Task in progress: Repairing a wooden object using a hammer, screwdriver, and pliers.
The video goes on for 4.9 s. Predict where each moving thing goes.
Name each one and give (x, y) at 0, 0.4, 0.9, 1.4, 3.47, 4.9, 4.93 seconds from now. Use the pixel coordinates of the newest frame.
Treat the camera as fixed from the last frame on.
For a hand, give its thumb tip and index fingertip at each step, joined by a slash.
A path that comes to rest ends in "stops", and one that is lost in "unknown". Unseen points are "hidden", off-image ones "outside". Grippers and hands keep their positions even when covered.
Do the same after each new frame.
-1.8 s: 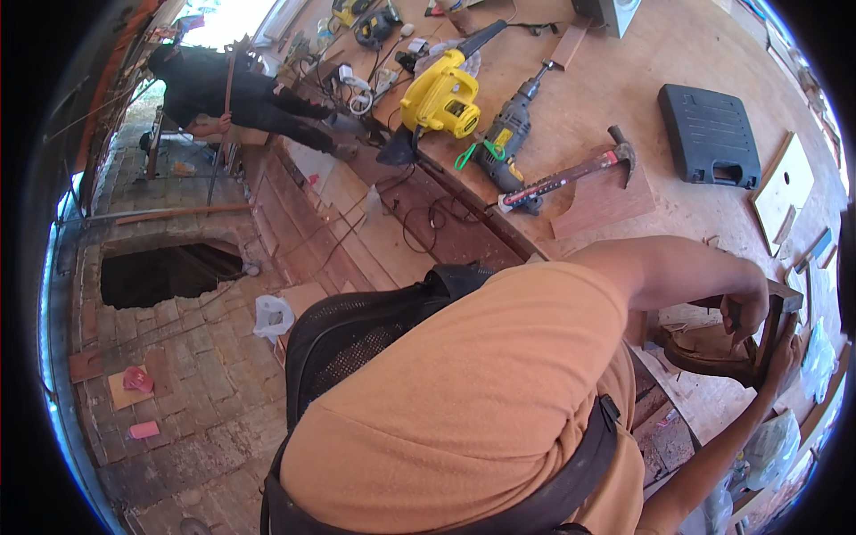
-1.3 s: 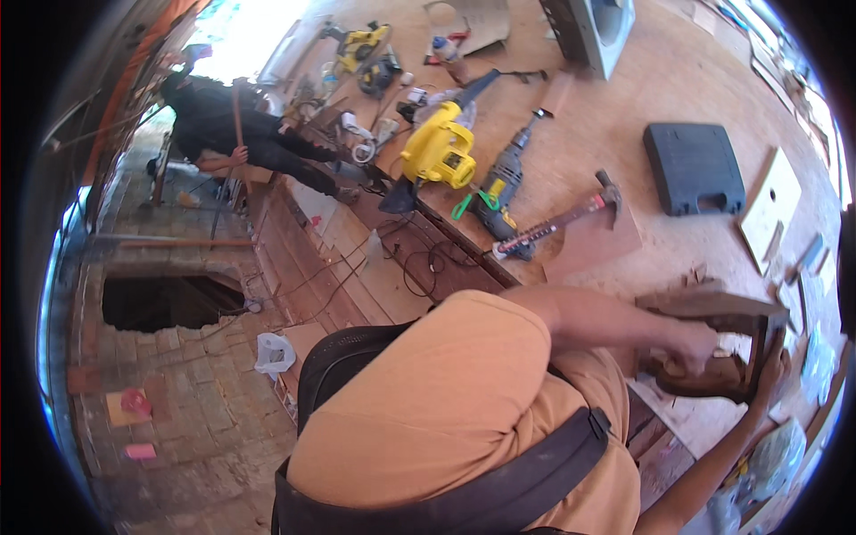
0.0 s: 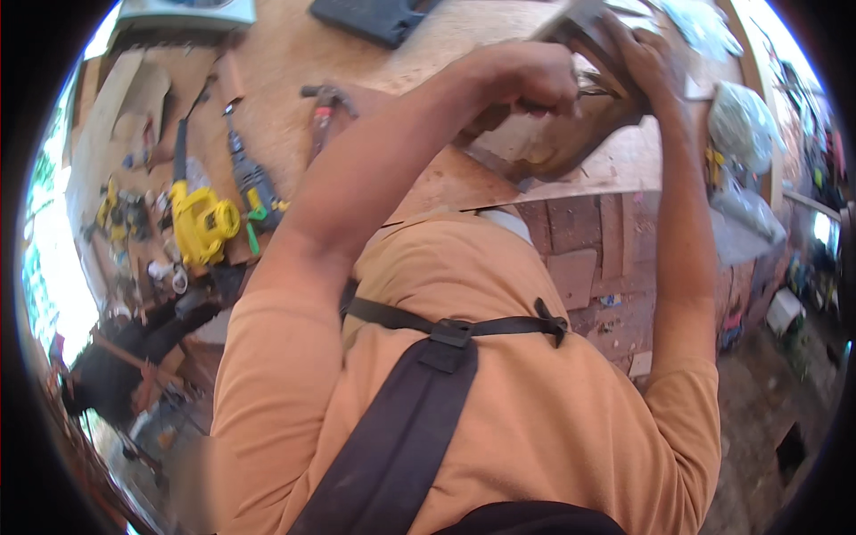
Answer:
dark curved wooden frame: (568, 107) (566, 99) (581, 89) (592, 84) (590, 92) (581, 89) (581, 89)
dark-handled chisel-like screwdriver: (583, 91) (505, 103) (296, 154) (296, 150) (317, 139) stops
left hand: (572, 110)/(560, 107) (479, 140)/(483, 120) (313, 170)/(301, 168) (319, 169)/(308, 164) (336, 155)/(322, 152) stops
right hand: (606, 32)/(607, 25) (628, 31)/(636, 41) (658, 46)/(642, 15) (659, 37)/(651, 20) (649, 30)/(652, 28) stops

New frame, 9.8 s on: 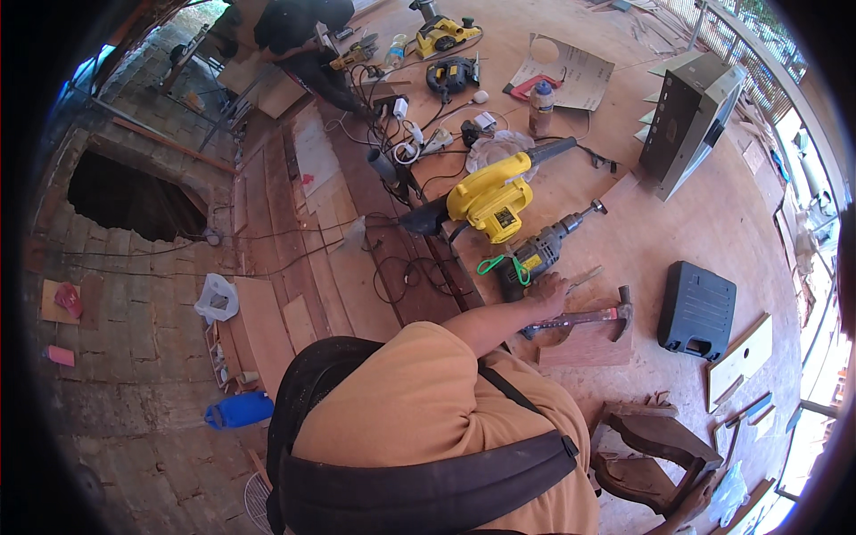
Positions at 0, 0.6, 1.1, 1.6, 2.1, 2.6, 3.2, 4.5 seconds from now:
dark curved wooden frame: (654, 459) (642, 454) (639, 454) (636, 454) (638, 454) (644, 452) (641, 440) (651, 439)
dark-handled chisel-like screwdriver: (574, 282) (557, 283) (559, 269) (558, 267) (562, 278) (571, 271) (578, 274) (582, 287)
left hand: (559, 299)/(564, 286) (556, 300)/(556, 288) (546, 278)/(550, 271) (544, 277)/(546, 268) (545, 289)/(548, 279) (562, 282)/(559, 269) (565, 317)/(575, 291) (573, 297)/(570, 286)
right hand: (712, 475)/(714, 473) (696, 484)/(699, 487) (712, 465)/(696, 481) (713, 466)/(697, 481) (687, 471)/(709, 470) (694, 465)/(713, 470) (695, 455)/(711, 471) (695, 457)/(713, 469)

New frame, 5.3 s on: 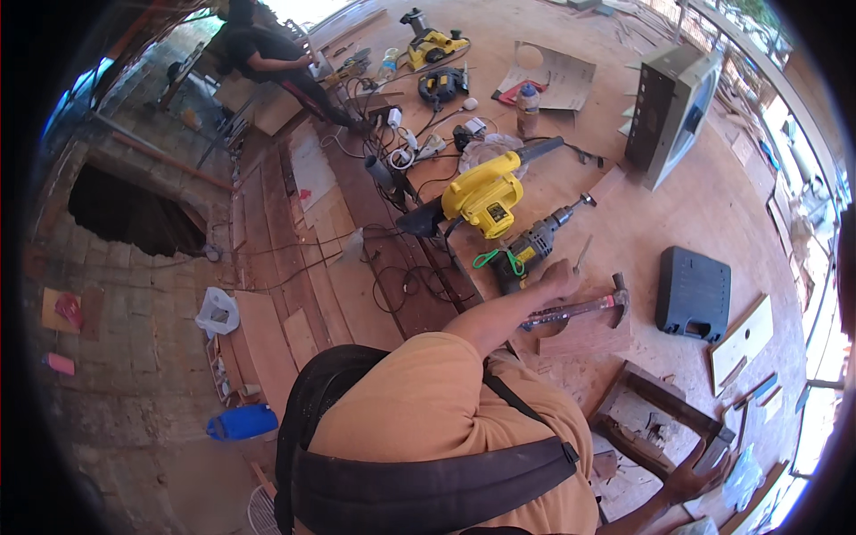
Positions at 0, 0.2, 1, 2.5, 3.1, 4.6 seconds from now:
dark-handled chisel-like screwdriver: (578, 265) (588, 275) (639, 423) (661, 468) (658, 465) (677, 427)
red-handled claw hammer: (578, 309) (578, 309) (588, 310) (583, 303) (636, 427) (600, 317)
left hand: (576, 273)/(565, 275) (597, 282)/(597, 288) (598, 329)/(602, 313) (590, 303)/(586, 293) (629, 459)/(631, 453) (582, 316)/(589, 302)
right hand: (709, 437)/(733, 443) (651, 408)/(687, 396) (617, 401)/(633, 406) (643, 465)/(653, 461) (641, 460)/(653, 457) (671, 417)/(672, 418)

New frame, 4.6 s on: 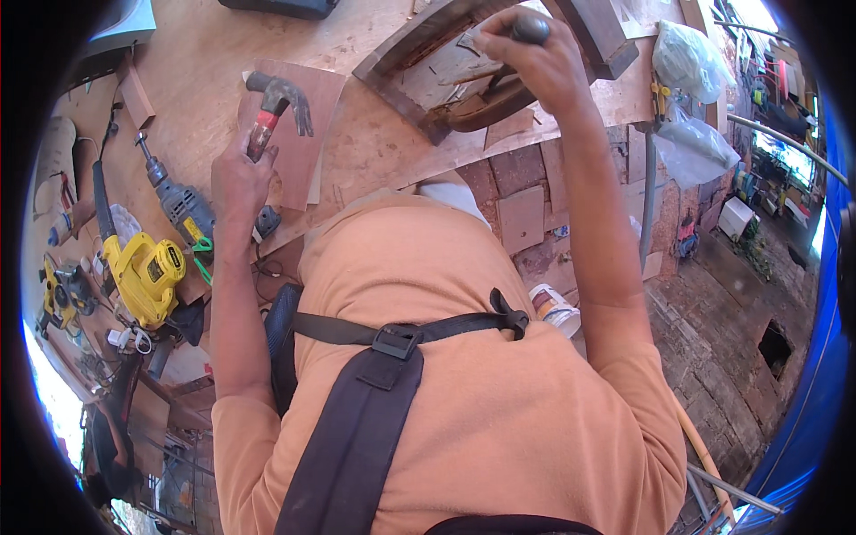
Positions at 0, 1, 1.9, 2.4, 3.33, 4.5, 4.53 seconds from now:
dark curved wooden frame: (492, 56) (492, 56) (516, 47) (498, 43) (496, 51) (488, 59) (487, 59)
dark-handled chisel-like screwdriver: (506, 37) (494, 106) (498, 49) (511, 88) (474, 103) (405, 141) (404, 140)
red-handled claw hammer: (257, 147) (246, 169) stops
left hand: (274, 146)/(260, 130) (512, 110)/(499, 124) (489, 75)/(474, 76) (509, 119)/(495, 93) (463, 128)/(468, 97) (394, 168)/(398, 148) (394, 168)/(397, 145)
right hand: (479, 41)/(484, 37) (506, 144)/(534, 77) (567, 24)/(607, 3) (572, 20)/(614, 3) (576, 18)/outside (572, 24)/(609, 3) (573, 23)/(609, 4)

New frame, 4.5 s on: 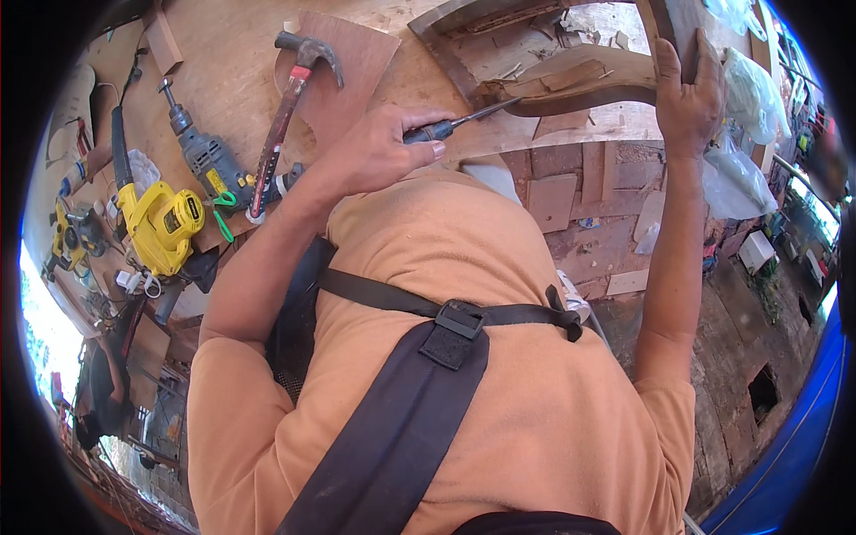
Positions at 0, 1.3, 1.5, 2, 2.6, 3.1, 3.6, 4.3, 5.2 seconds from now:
dark-handled chisel-like screwdriver: (457, 122) (461, 118) (458, 117) (462, 117) (488, 120) (462, 113) (483, 120) (493, 129) (481, 90)
left hand: (444, 150)/(449, 124) (446, 145)/(448, 118) (442, 143)/(446, 116) (448, 145)/(451, 117) (483, 152)/(480, 138) (460, 115)/(469, 114) (481, 141)/(479, 123) (495, 159)/(483, 147) (473, 123)/(479, 91)

